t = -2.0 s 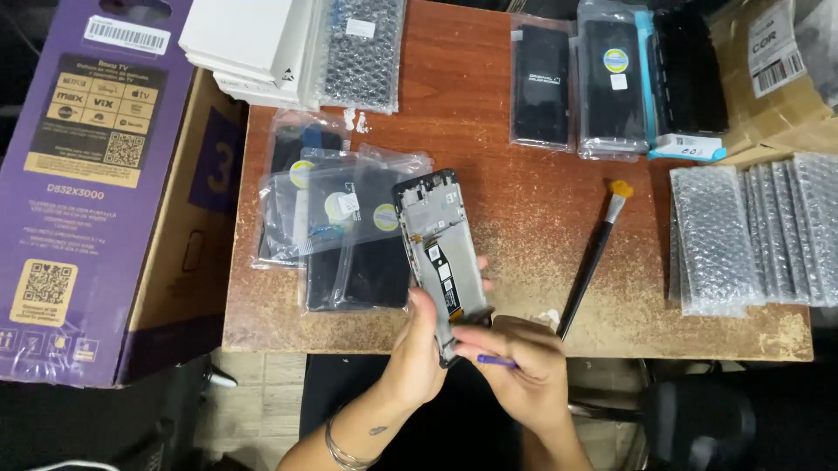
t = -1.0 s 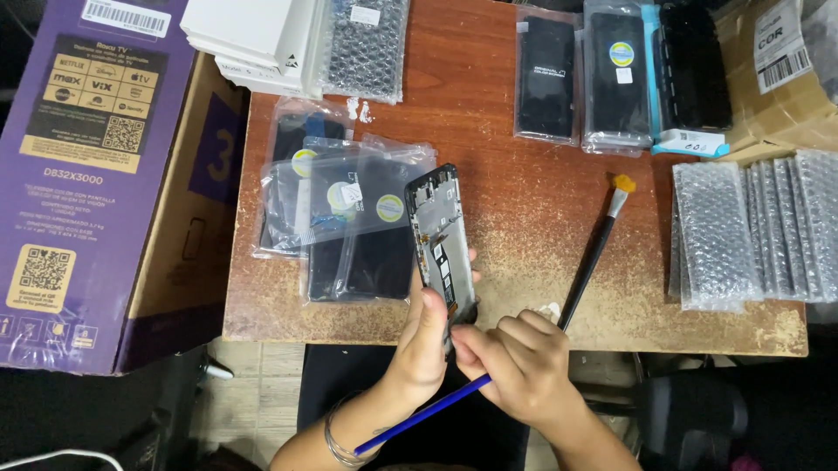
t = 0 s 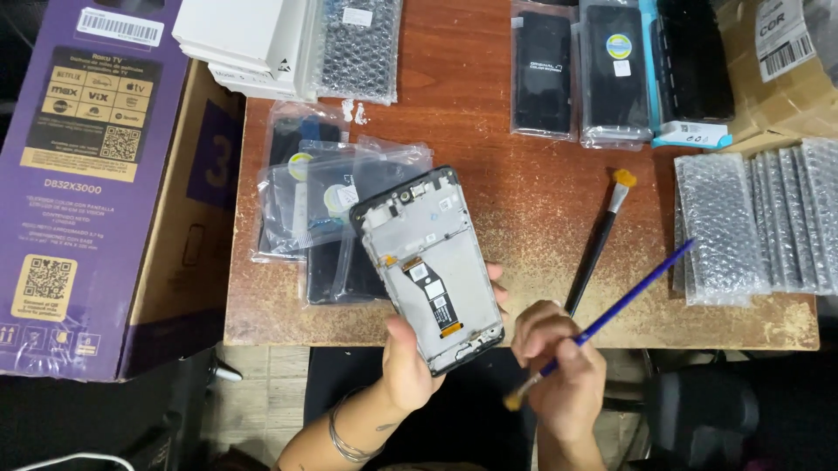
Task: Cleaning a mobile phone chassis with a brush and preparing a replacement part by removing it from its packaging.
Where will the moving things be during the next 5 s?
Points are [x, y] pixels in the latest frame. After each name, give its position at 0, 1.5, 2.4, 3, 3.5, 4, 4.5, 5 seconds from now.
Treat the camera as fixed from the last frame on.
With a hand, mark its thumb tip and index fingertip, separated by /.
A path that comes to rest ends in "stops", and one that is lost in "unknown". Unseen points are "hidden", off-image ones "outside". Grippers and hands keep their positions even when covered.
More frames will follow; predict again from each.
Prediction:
phone chassis with flex cable: [427, 268] [417, 260] [411, 270] [405, 295] [390, 292] [382, 298] [376, 306] [357, 318]
thin blue brush: [600, 324] [546, 246] [507, 194] stops
left hand: [387, 325]/[484, 269] [387, 299]/[463, 253] [390, 350]/[468, 271] [398, 384]/[448, 275] [380, 384]/[438, 270] [378, 400]/[431, 277] [370, 403]/[426, 279] [354, 412]/[416, 281]
right hand: [568, 340]/[528, 357] [527, 252]/[525, 251] [447, 354]/[454, 346] [439, 371]/[444, 356] [441, 345]/[448, 336] [436, 355]/[443, 347] [431, 372]/[436, 365] [434, 358]/[445, 363]

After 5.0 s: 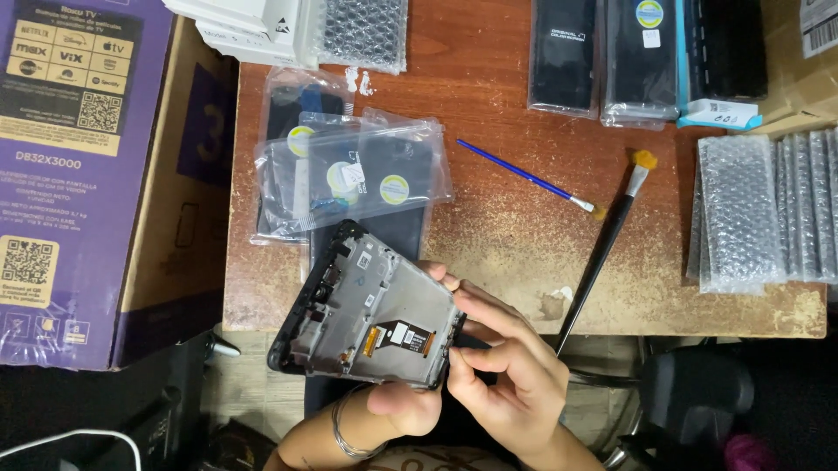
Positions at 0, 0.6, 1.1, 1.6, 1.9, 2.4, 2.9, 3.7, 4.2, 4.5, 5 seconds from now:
phone chassis with flex cable: [369, 311] [359, 337] [367, 300] [380, 264] [391, 264] [556, 237] [567, 230] [735, 273] [684, 249] [576, 242] [578, 251]
left hand: [370, 415]/[432, 272] [377, 429]/[414, 276] [365, 398]/[407, 264] [341, 317]/[426, 249] [347, 319]/[441, 253] [416, 286]/[436, 284] [468, 324]/[473, 328] [502, 407]/[473, 396] [511, 396]/[509, 366] [500, 340]/[509, 306] [499, 346]/[505, 312]
right hand: [451, 354]/[464, 359] [436, 358]/[451, 330] [441, 329]/[445, 329] [492, 389]/[487, 383] [462, 360]/[484, 327] [550, 325]/[541, 297] [579, 333]/[584, 293] [669, 351]/[669, 325] [629, 348]/[641, 325] [566, 362]/[587, 325] [560, 367]/[586, 335]

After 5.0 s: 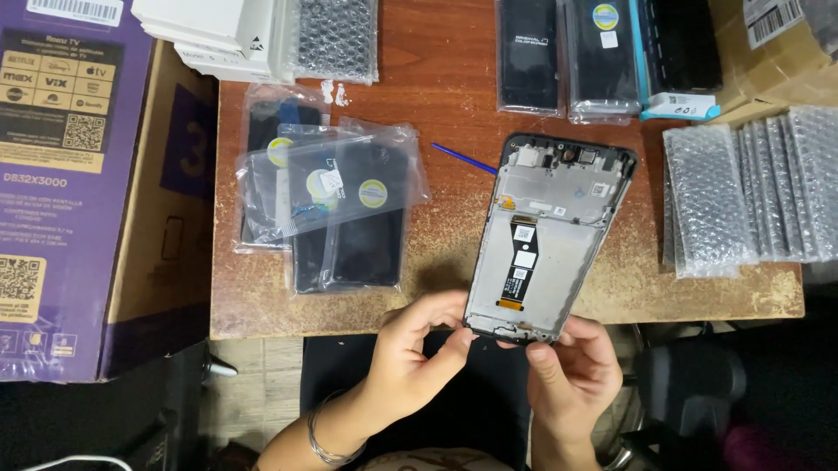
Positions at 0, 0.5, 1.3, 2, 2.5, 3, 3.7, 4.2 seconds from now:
phone chassis with flex cable: [545, 238] [473, 270] [380, 278] [224, 275] [251, 286] [308, 291] [364, 285] [365, 275]
thin blue brush: [474, 162] [474, 162] [474, 162] [465, 341] [544, 317] [577, 194] [620, 371] [617, 367]
left hand: [472, 332]/[477, 299] [465, 339]/[435, 329] [321, 304]/[430, 264] [182, 313]/[258, 234] [216, 323]/[293, 251] [271, 329]/[350, 263] [330, 323]/[407, 267] [318, 300]/[409, 252]
right hand: [536, 352]/[560, 320] [494, 361]/[515, 332] [501, 268]/[496, 252] [441, 362]/[464, 372] [497, 339]/[486, 337] [522, 187]/[510, 181] [540, 337]/[532, 342] [544, 356]/[531, 355]

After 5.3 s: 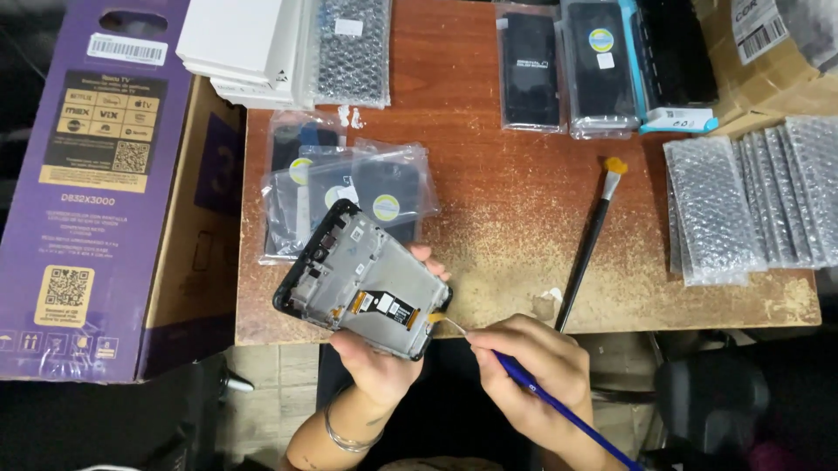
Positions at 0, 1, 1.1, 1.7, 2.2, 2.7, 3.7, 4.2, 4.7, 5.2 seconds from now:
phone chassis with flex cable: [364, 284] [358, 303] [359, 300] [367, 292] [375, 294] [371, 296] [353, 300] [348, 305] [355, 309] [359, 306]
thin blue brush: [530, 383] [489, 421] [478, 439] [503, 408] [532, 402] [534, 409] [512, 411] [510, 415] [602, 374] [611, 380]
left hand: [333, 342]/[409, 252] [307, 356]/[413, 270] [307, 351]/[421, 269] [318, 343]/[414, 261] [324, 342]/[433, 270] [319, 347]/[436, 275] [306, 355]/[404, 268] [302, 365]/[402, 274] [309, 373]/[399, 273] [312, 365]/[403, 270]
right hand: [476, 347]/[470, 342] [492, 409]/[475, 392] [468, 429]/[454, 418] [489, 406]/[473, 402] [486, 400]/[468, 396] [475, 394]/[462, 397] [476, 412]/[460, 402] [492, 416]/[470, 401] [505, 343]/[488, 333] [505, 350]/[487, 346]

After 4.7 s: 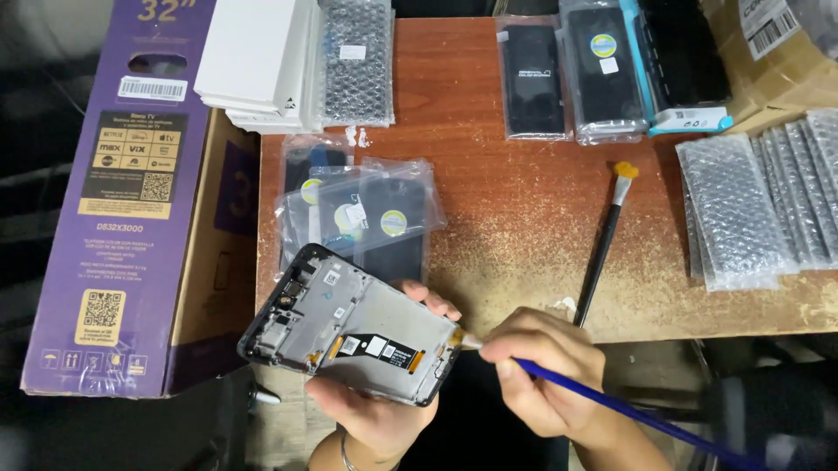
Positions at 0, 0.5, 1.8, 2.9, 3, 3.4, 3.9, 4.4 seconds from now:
phone chassis with flex cable: [354, 330] [358, 326] [364, 390] [351, 370] [355, 384] [363, 390] [357, 346] [381, 341]
thin blue brush: [589, 394] [595, 401] [482, 300] [479, 299] [480, 300] [480, 307] [628, 412] [525, 422]
left hand: [310, 392]/[397, 293] [314, 385]/[401, 290] [362, 456]/[430, 323] [328, 437]/[412, 319] [337, 450]/[434, 326] [333, 453]/[432, 341] [309, 411]/[417, 316] [340, 414]/[443, 317]
right hand: [501, 360]/[486, 350] [501, 367]/[485, 364] [458, 352]/[485, 370] [457, 351]/[483, 371] [457, 349]/[498, 368] [456, 353]/[467, 368] [519, 388]/[482, 367] [496, 377]/[479, 360]

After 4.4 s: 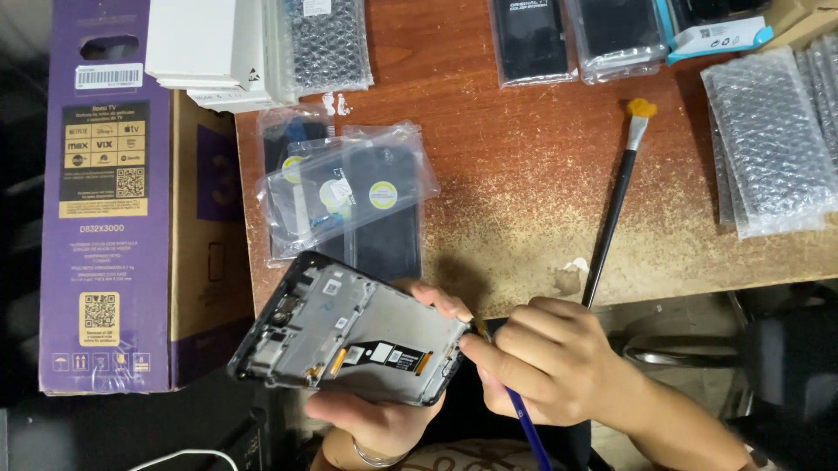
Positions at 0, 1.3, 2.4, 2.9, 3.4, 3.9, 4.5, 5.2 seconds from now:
phone chassis with flex cable: [351, 332] [368, 316] [370, 326] [385, 319] [431, 312] [449, 305] [496, 315] [475, 305]
thin blue brush: [517, 406] [631, 366] [562, 391] [577, 383] [546, 404] [638, 312] [557, 373] [573, 391]
left hand: [311, 414]/[421, 300] [318, 375]/[432, 285] [337, 407]/[427, 291] [348, 387]/[439, 281] [378, 353]/[490, 296] [388, 317]/[509, 293] [440, 301]/[511, 280] [430, 349]/[499, 278]
right hand: [484, 360]/[466, 342] [550, 358]/[528, 352] [497, 352]/[496, 331] [487, 341]/[479, 341] [482, 374]/[478, 353] [543, 331]/[517, 326] [489, 346]/[483, 315] [512, 400]/[483, 355]

